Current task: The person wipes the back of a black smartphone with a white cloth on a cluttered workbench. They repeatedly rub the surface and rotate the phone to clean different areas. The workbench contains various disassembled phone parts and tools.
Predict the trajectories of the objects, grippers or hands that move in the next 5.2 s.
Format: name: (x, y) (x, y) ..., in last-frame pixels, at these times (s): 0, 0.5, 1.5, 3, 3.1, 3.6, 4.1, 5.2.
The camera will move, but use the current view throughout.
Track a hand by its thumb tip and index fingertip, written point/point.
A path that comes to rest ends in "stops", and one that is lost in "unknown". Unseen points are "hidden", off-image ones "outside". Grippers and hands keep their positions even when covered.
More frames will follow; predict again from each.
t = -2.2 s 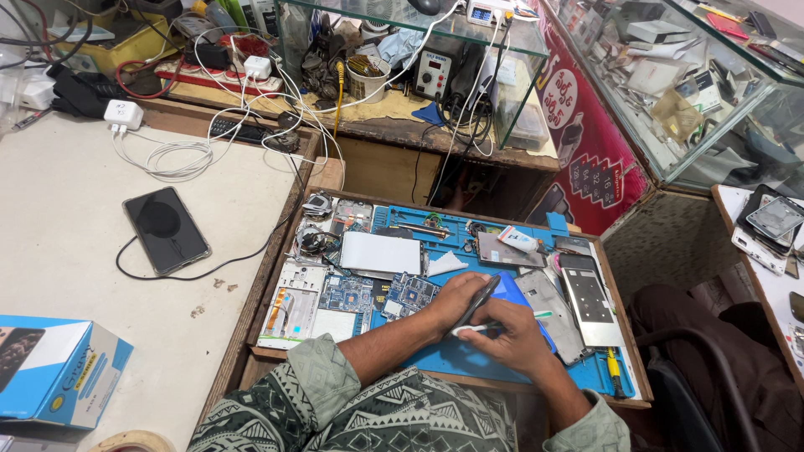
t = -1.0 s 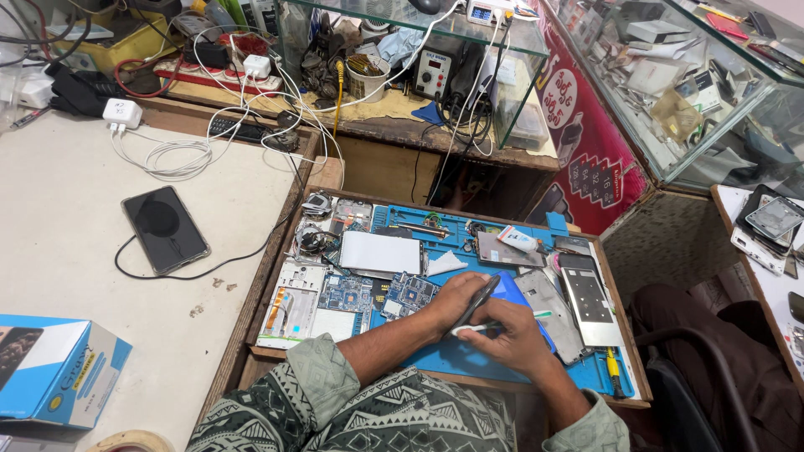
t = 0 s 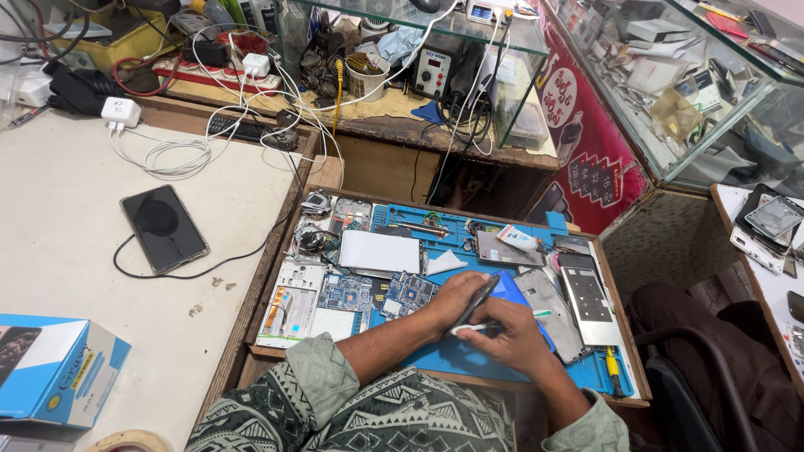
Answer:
white and green toothbrush: (501, 323) (501, 323) (517, 312) (506, 319) (506, 319) (506, 319) (506, 319) hidden
right hand: (462, 336)/(476, 325) (461, 334)/(476, 323) (476, 308)/(490, 307) (466, 324)/(481, 319) stops

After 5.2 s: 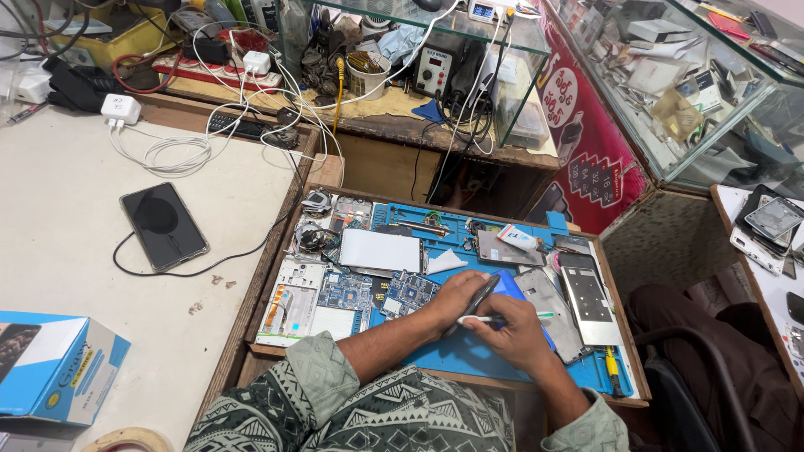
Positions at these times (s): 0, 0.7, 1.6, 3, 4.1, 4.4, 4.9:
left hand: (484, 276)/(490, 292) (484, 275)/(490, 290) (484, 275)/(491, 291) (485, 275)/(492, 290) (488, 277)/(493, 285) (478, 276)/(489, 280) (479, 275)/(491, 276)

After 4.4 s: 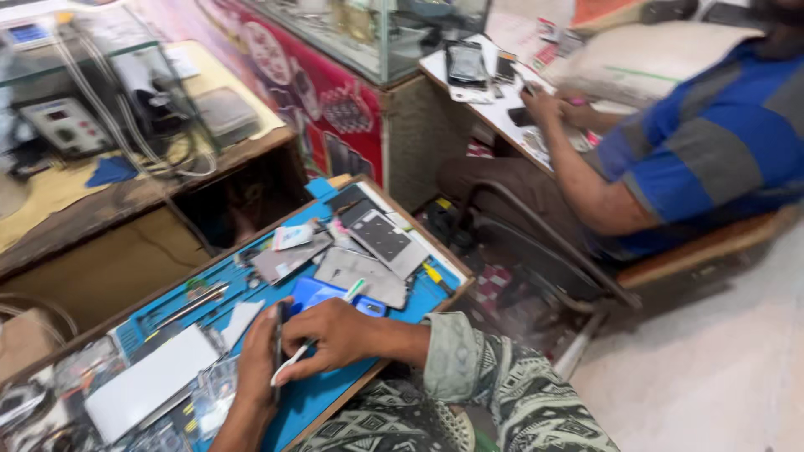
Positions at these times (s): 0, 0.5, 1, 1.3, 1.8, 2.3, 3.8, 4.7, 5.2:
left hand: (271, 312)/(289, 301) (266, 315)/(282, 301) (261, 315)/(264, 304) (267, 312)/(267, 302) (271, 309)/(272, 300) (269, 312)/(273, 304) stops
right hand: (288, 382)/(306, 354) (290, 381)/(310, 353) (276, 373)/(288, 354) (285, 368)/(298, 350) (291, 361)/(304, 347) (287, 364)/(301, 350) (288, 369)/(297, 355) stops

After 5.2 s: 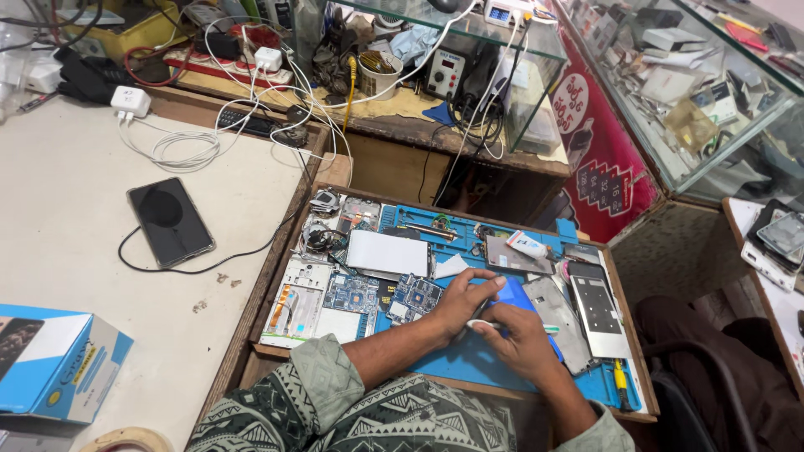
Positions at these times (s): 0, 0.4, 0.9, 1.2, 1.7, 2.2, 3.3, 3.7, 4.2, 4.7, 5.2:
white and green toothbrush: (513, 326) (511, 329) (512, 330) (530, 321) (510, 330) (534, 321) (509, 330) stops
right hand: (476, 328)/(484, 323) (472, 331)/(483, 326) (471, 339)/(490, 330) (488, 311)/(503, 313) (473, 334)/(486, 332) (493, 307)/(504, 311) (472, 333)/(482, 329) (472, 333)/(482, 329) (472, 332)/(484, 329) (469, 340)/(483, 329) (467, 342)/(482, 331)

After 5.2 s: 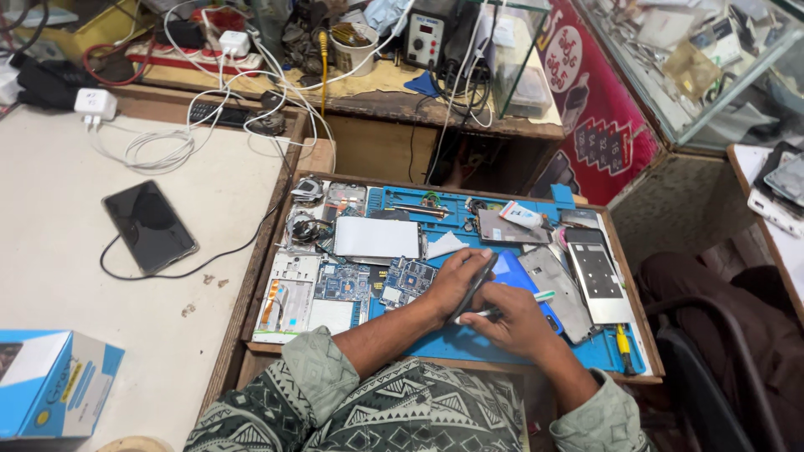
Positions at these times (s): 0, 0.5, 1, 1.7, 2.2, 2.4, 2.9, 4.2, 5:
black smartphone: (474, 286) (470, 290) (470, 290) (471, 287) (457, 295) (451, 289) (462, 287) (452, 297) (436, 287)
white and green toothbrush: (504, 309) (504, 309) (505, 310) (505, 310) (494, 313) (495, 307) (509, 308) (494, 309) (467, 313)
left hand: (484, 252)/(490, 260) (484, 254)/(490, 261) (484, 254)/(490, 262) (483, 255)/(491, 260) (470, 256)/(477, 263) (465, 253)/(476, 259) (475, 249)/(487, 257) (468, 248)/(473, 248) (437, 258)/(453, 243)
right hand: (463, 320)/(477, 308) (461, 324)/(479, 311) (461, 325)/(480, 312) (463, 325)/(478, 309) (451, 330)/(466, 315) (455, 328)/(475, 315) (464, 326)/(484, 313) (442, 328)/(463, 307) (417, 338)/(436, 317)

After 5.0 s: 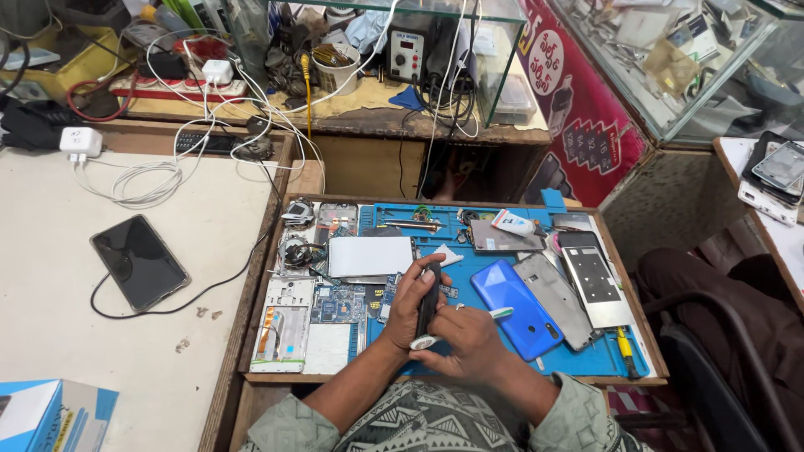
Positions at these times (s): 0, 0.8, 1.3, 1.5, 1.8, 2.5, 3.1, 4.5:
black smartphone: (428, 303) (431, 299) (429, 299) (429, 296) (428, 296) (424, 310) (418, 314) (432, 323)
white and green toothbrush: (461, 328) (460, 327) (462, 323) (462, 318) (460, 312) (499, 295) (492, 295) (498, 304)
left hand: (427, 274)/(443, 256) (428, 266)/(450, 265) (417, 259)/(451, 266) (422, 256)/(452, 264) (421, 258)/(449, 265) (429, 271)/(451, 266) (428, 273)/(451, 275) (437, 278)/(461, 285)
right hand: (412, 358)/(431, 334) (418, 349)/(427, 331) (424, 334)/(427, 311) (420, 329)/(426, 310) (419, 320)/(428, 296) (458, 300)/(465, 281) (449, 309)/(462, 288) (445, 318)/(460, 300)

